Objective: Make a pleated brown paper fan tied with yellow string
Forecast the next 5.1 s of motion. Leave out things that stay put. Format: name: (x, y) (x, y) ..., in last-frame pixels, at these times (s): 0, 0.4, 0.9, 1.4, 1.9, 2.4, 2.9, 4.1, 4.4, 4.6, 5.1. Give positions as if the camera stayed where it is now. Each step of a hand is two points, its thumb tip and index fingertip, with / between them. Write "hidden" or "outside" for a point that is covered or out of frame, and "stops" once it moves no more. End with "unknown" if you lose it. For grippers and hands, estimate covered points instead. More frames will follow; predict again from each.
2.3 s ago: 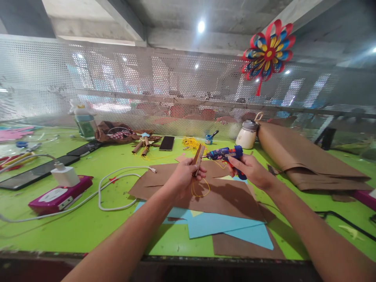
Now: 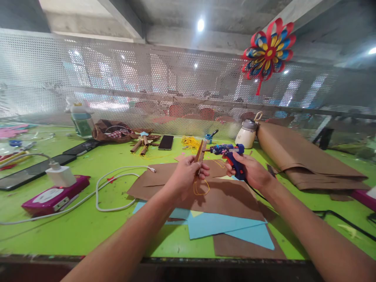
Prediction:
blue hot glue gun: (230, 151) (232, 148) (235, 146) (230, 153) (228, 154) (231, 150) (234, 146) (226, 154) (227, 154) (227, 154) (239, 146)
right hand: (234, 154)/(229, 161) (237, 150)/(231, 157) (240, 149)/(234, 155) (235, 156)/(228, 163) (233, 156)/(226, 163) (236, 152)/(231, 160) (239, 149)/(233, 155) (232, 157)/(225, 163) (231, 157)/(225, 163) (231, 156)/(226, 161) (239, 148)/(234, 154)

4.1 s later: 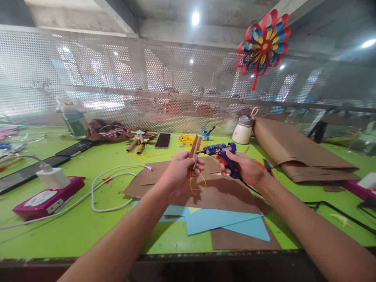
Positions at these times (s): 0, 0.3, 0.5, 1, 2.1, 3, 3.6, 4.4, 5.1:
pleated brown paper with yellow string: (194, 152) (195, 152) (195, 152) (194, 151) (190, 152) (198, 157) (200, 157) stops
blue hot glue gun: (222, 150) (223, 151) (223, 150) (235, 142) (215, 163) (213, 165) stops
left hand: (199, 160)/(201, 157) (198, 161)/(200, 158) (198, 161)/(201, 158) (198, 160)/(200, 158) (194, 159)/(195, 155) (197, 164)/(200, 163) (202, 162)/(200, 164) stops
right hand: (227, 153)/(221, 159) (227, 153)/(222, 159) (227, 152)/(222, 158) (235, 144)/(230, 150) (215, 157)/(213, 159) (193, 148)/(202, 134) (199, 149)/(200, 142) (204, 145)/(204, 140) (205, 146)/(204, 141)

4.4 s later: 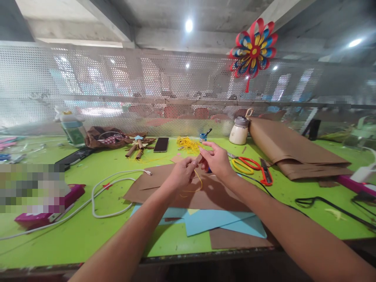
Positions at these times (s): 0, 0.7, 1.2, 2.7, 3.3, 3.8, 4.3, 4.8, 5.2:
pleated brown paper with yellow string: (199, 160) (198, 160) (196, 161) (197, 161) (197, 164) (183, 152) (182, 154) (188, 157) (186, 159)
blue hot glue gun: (208, 168) (208, 168) (208, 168) (208, 168) (208, 168) (209, 167) (210, 166) (211, 164) (228, 147)
left hand: (200, 161)/(199, 168) (198, 162)/(198, 169) (197, 161)/(196, 168) (194, 159)/(204, 166) (198, 160)/(208, 164) (184, 152)/(186, 151) (183, 153)/(187, 153) (188, 156)/(193, 157) (186, 157)/(189, 158)
right hand: (200, 148)/(201, 143) (201, 149)/(201, 144) (195, 156)/(200, 143) (198, 152)/(197, 144) (198, 153)/(198, 142) (195, 154)/(194, 161) (216, 161)/(215, 161) (218, 169)/(212, 163) (230, 155)/(223, 159)

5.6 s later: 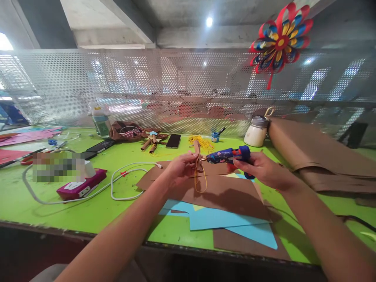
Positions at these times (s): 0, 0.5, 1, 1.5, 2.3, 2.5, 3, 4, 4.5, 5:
pleated brown paper with yellow string: (199, 157) (199, 159) (200, 161) (201, 162) (202, 162) (202, 162) (202, 162) (204, 164) stops
left hand: (198, 156)/(199, 156) (201, 158)/(203, 158) (202, 160)/(205, 158) (203, 162)/(204, 159) (204, 162)/(206, 159) (203, 162)/(206, 159) (203, 162)/(205, 161) (204, 164)/(208, 162) stops
right hand: (234, 162)/(230, 167) (232, 164)/(230, 170) (232, 165)/(231, 172) (232, 166)/(235, 173) (234, 164)/(236, 170) (233, 165)/(235, 171) (233, 164)/(236, 171) (233, 170)/(238, 179) stops

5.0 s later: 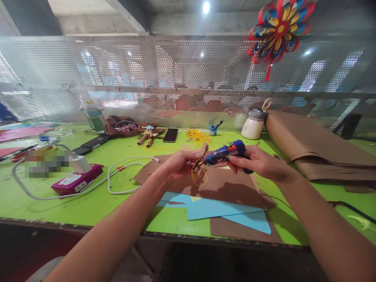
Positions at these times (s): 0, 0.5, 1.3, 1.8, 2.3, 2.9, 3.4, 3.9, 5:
pleated brown paper with yellow string: (200, 158) (201, 159) (200, 159) (199, 158) (196, 150) (195, 147) (197, 150) (196, 154) (199, 155)
blue hot glue gun: (229, 152) (229, 153) (226, 156) (232, 152) (228, 151) (226, 156) (224, 163) stops
left hand: (201, 157)/(207, 153) (202, 158)/(206, 156) (203, 157)/(205, 157) (202, 156)/(203, 156) (199, 149)/(199, 151) (201, 150)/(201, 151) (200, 148)/(201, 154) (199, 149)/(199, 154) (202, 151)/(201, 157)
right hand: (229, 160)/(235, 170) (230, 161)/(237, 172) (228, 164)/(235, 174) (233, 160)/(236, 170) (225, 155)/(225, 151) (200, 158)/(202, 144) (201, 161)/(202, 146) (201, 163)/(200, 153) (205, 158)/(201, 154)

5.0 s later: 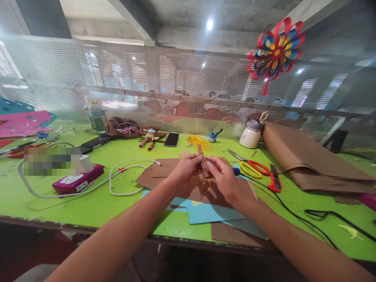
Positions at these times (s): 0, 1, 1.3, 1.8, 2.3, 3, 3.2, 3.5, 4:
left hand: (206, 157)/(204, 162) (205, 153)/(204, 161) (204, 153)/(202, 161) (205, 153)/(202, 160) (207, 154)/(206, 158) (206, 154)/(205, 161) (203, 152)/(201, 160) (201, 149)/(199, 156) (199, 145)/(203, 149)
right hand: (208, 163)/(204, 159) (205, 171)/(206, 157) (203, 173)/(202, 158) (203, 173)/(201, 158) (206, 170)/(206, 156) (206, 171)/(203, 157) (203, 175)/(202, 158) (202, 179)/(199, 160) (206, 177)/(204, 156)

